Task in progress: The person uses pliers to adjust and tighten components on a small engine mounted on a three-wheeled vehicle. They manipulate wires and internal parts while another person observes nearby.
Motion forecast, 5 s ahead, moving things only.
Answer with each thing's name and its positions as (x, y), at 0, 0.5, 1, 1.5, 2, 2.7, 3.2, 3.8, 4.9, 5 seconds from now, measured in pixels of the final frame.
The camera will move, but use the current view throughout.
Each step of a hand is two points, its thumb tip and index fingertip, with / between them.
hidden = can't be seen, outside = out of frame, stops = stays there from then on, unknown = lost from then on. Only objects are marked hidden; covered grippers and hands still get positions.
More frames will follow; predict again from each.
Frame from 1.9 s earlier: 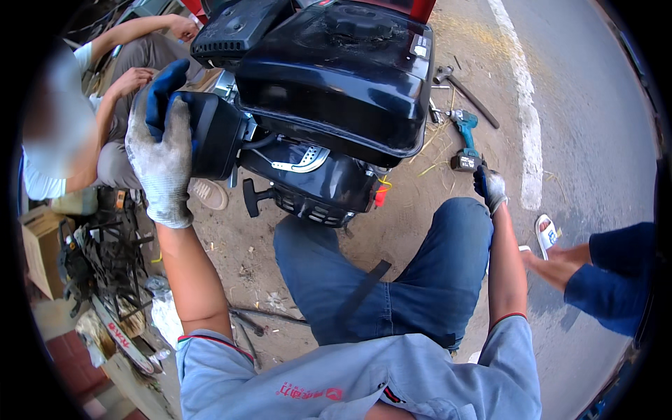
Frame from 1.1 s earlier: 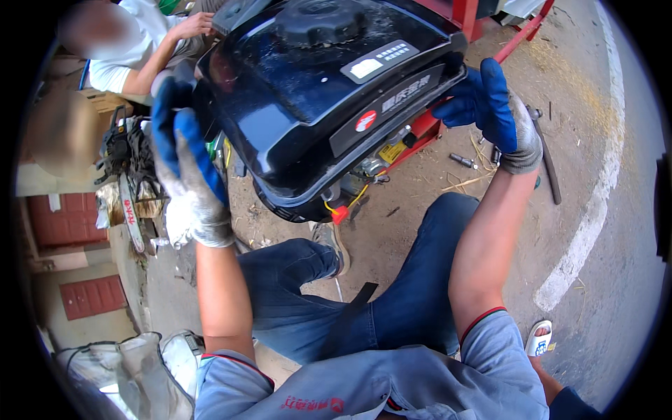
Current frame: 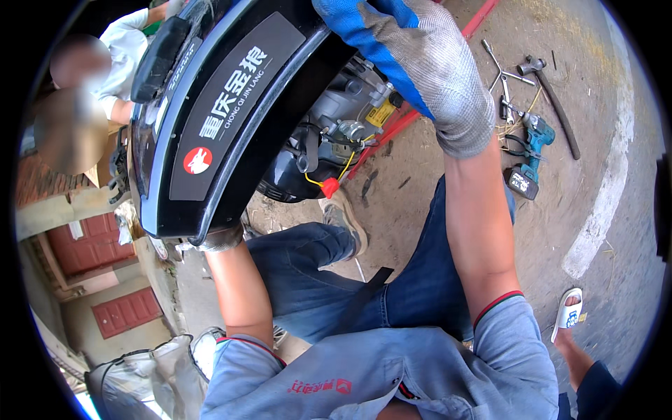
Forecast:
black fuel tank: (231, 115) (242, 134) (246, 126) (257, 125) (252, 120) (243, 119) (254, 119) (252, 111) (261, 109) (261, 109)
left hand: (151, 159)/(163, 106) (182, 184)/(202, 135) (185, 191)/(209, 142) (192, 193)/(221, 144) (151, 196)/(188, 147) (194, 183)/(156, 161) (148, 195)/(134, 175) (133, 176)/(131, 142) (140, 176)/(115, 147) (141, 177)/(115, 149)
right hand: outside (303, 34)/(335, 51) (331, 57)/(342, 46) (331, 89)/(334, 35) (374, 25)/(332, 30) (360, 62)/(347, 56) (369, 55)/(356, 38) (399, 33)/(376, 21) (493, 118)/(494, 112) (489, 125)/(494, 117)

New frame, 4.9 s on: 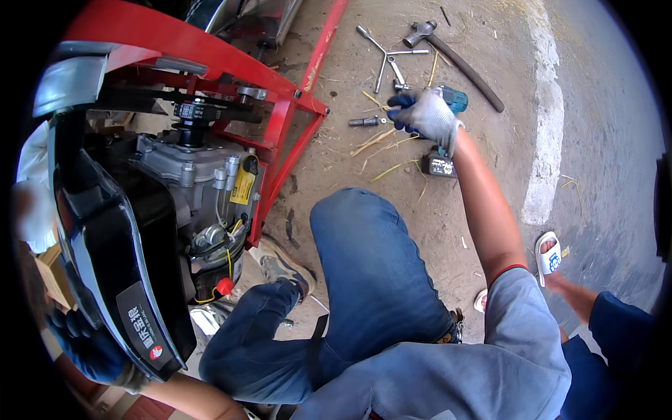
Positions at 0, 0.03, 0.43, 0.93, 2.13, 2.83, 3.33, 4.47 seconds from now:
small silver nut: hidden hidden hidden hidden hidden (251, 196) (212, 208) (208, 203)
left hand: (90, 329)/(62, 315) (92, 330)/(64, 317) (85, 334)/(58, 322) (65, 337)/(50, 307) (75, 343)/(52, 311) (63, 333)/(48, 303) (62, 334)/(48, 304) (63, 339)/(48, 308)
right hand: (384, 116)/(385, 107) (385, 122)/(389, 109) (388, 124)/(393, 124) (407, 103)/(407, 96) (416, 124)/(399, 122) (270, 208)/(246, 184) (232, 228)/(213, 199) (224, 217)/(220, 189)

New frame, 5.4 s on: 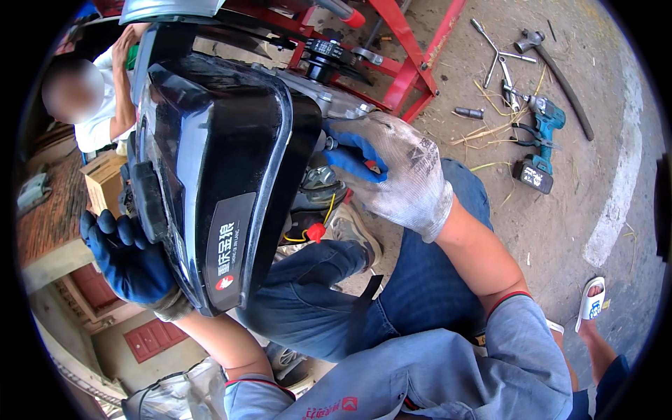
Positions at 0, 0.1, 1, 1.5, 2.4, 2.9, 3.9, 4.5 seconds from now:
right hand: (337, 168)/(335, 130) (338, 167)/(336, 130) (334, 114)/(314, 145) (337, 113)/(311, 144) (336, 117)/(312, 139) (336, 119)/(316, 142) (329, 126)/(311, 143) (332, 131)/(311, 148)

